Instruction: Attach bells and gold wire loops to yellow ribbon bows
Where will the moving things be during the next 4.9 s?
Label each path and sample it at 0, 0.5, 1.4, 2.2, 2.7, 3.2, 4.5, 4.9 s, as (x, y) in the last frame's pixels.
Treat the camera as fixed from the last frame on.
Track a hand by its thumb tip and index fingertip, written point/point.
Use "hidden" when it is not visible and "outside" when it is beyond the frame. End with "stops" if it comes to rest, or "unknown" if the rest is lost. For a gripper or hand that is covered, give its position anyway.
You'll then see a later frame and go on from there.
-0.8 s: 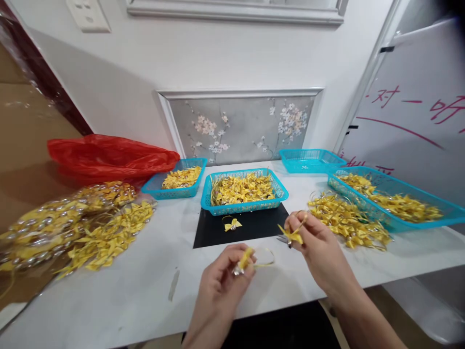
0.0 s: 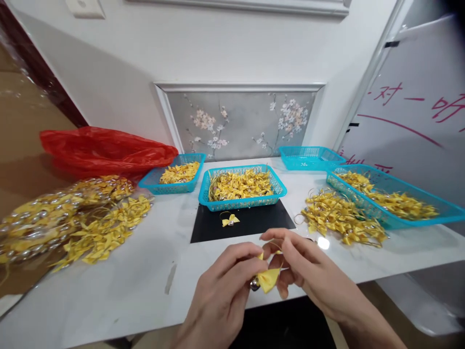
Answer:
yellow ribbon bow with bell and gold loop: (264, 277) (259, 267) (256, 263) (257, 265) (262, 263) (254, 262) (264, 270) (262, 267)
left hand: (242, 269)/(272, 271) (251, 256)/(268, 264) (249, 262)/(252, 249) (260, 272)/(250, 251) (261, 282)/(250, 246) (255, 258)/(253, 258) (269, 271)/(269, 264) (265, 272)/(265, 265)
right hand: (277, 240)/(262, 241) (266, 243)/(262, 254) (265, 261)/(262, 268) (276, 269)/(266, 277) (275, 268)/(273, 272) (274, 257)/(266, 252) (269, 244)/(270, 253) (280, 271)/(282, 259)

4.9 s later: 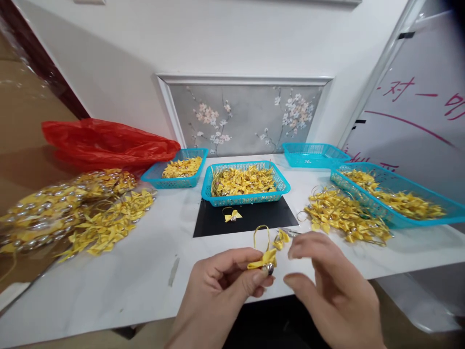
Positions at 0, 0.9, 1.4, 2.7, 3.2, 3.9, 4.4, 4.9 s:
yellow ribbon bow with bell and gold loop: (266, 262) (267, 259) (266, 261) (250, 261) (247, 264) (251, 265) (218, 282) (208, 311)
left hand: (270, 267)/(269, 260) (262, 260)/(269, 250) (260, 255)/(270, 258) (257, 265)/(253, 269) (260, 268)/(251, 275) (252, 256)/(250, 275) (213, 273)/(216, 282) (196, 315)/(200, 324)
right hand: (285, 267)/(287, 254) (273, 268)/(269, 280) (276, 252)/(274, 261) (261, 255)/(260, 253) (252, 256)/(252, 267) (248, 244)/(257, 264) (247, 238)/(244, 242) (226, 313)/(216, 321)

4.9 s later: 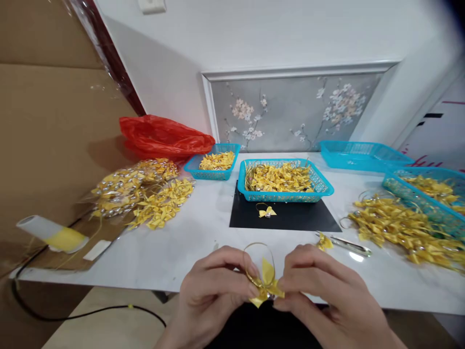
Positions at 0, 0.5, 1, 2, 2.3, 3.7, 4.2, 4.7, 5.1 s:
yellow ribbon bow with bell and gold loop: (324, 241) (324, 241) (324, 241) (324, 241) (324, 241) (324, 241) (324, 241) (328, 237) (333, 257)
left hand: (252, 288)/(264, 297) (253, 297)/(268, 306) (247, 313)/(248, 262) (242, 280)/(251, 272) (250, 304)/(243, 256) unknown
right hand: (279, 294)/(277, 298) (295, 281)/(283, 303) (289, 289)/(285, 319) (291, 290)/(289, 322) (295, 284)/(293, 314) (318, 244)/(310, 251) (352, 225)/(340, 222) (334, 229)/(327, 235) (340, 247)/(332, 256)

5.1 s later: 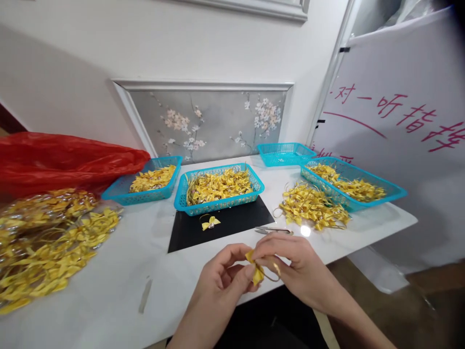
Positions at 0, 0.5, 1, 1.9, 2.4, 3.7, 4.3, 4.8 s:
yellow ribbon bow with bell and gold loop: (255, 267) (242, 265) (240, 270) (238, 281) (234, 276) stops
left hand: (259, 263)/(259, 257) (242, 258)/(240, 263) (219, 272)/(226, 262) (246, 277)/(249, 273) (236, 262)/(237, 278) (226, 281)/(237, 279) (227, 280)/(236, 280) (227, 271)/(233, 279)
right hand: (259, 255)/(251, 267) (258, 267)/(259, 270) (250, 267)/(252, 292) (248, 268)/(247, 285) (246, 271)/(243, 291) (242, 273)/(239, 280) (247, 273)/(237, 275) (254, 270)/(246, 276)

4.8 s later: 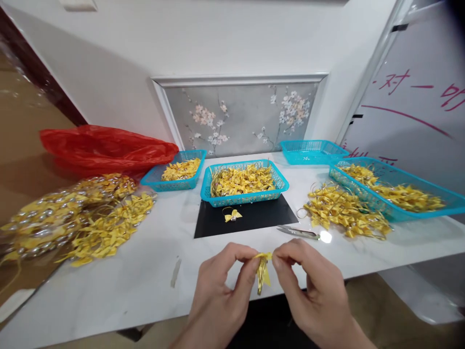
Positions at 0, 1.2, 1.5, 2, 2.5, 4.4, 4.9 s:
yellow ribbon bow with bell and gold loop: (264, 264) (259, 275) (258, 267) (259, 270) (256, 274) hidden hidden
left hand: (253, 258)/(259, 266) (255, 256)/(251, 275) (255, 248)/(252, 270) (241, 247)/(255, 265) (252, 263)/(248, 282) unknown
right hand: (281, 261)/(274, 265) (270, 249)/(265, 242) (270, 263)/(270, 271) (268, 253)/(276, 282) (258, 259)/(265, 282) (267, 229)/(267, 241) (254, 174)/(254, 170)

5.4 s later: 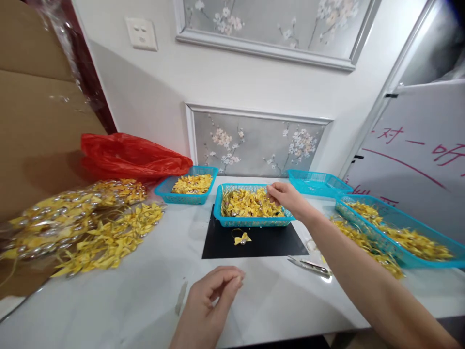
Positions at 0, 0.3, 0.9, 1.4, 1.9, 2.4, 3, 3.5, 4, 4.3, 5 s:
yellow ribbon bow with bell and gold loop: hidden (268, 230) (278, 268) (287, 276) (286, 279) hidden hidden hidden hidden hidden hidden
yellow ribbon bow with bell and gold loop: hidden hidden hidden hidden hidden hidden hidden (273, 213) (265, 258) (268, 264) (263, 278)
left hand: (242, 277)/(247, 282) (254, 262)/(257, 255) (279, 267)/(277, 273) (276, 268)/(282, 271) (275, 267)/(281, 286) (263, 259)/(261, 261) (257, 259)/(256, 266) (250, 259)/(251, 258) (270, 272)/(268, 258) (272, 271)/(273, 271) (269, 272)/(261, 257)
right hand: (262, 192)/(261, 188) (281, 206)/(280, 221) (299, 252)/(295, 243) (302, 270)/(306, 296) (296, 266)/(303, 299) (349, 218)/(343, 224) (267, 200)/(269, 194) (275, 196)/(274, 201) (273, 239)/(270, 238) (274, 251)/(272, 247) (274, 267)/(271, 263)

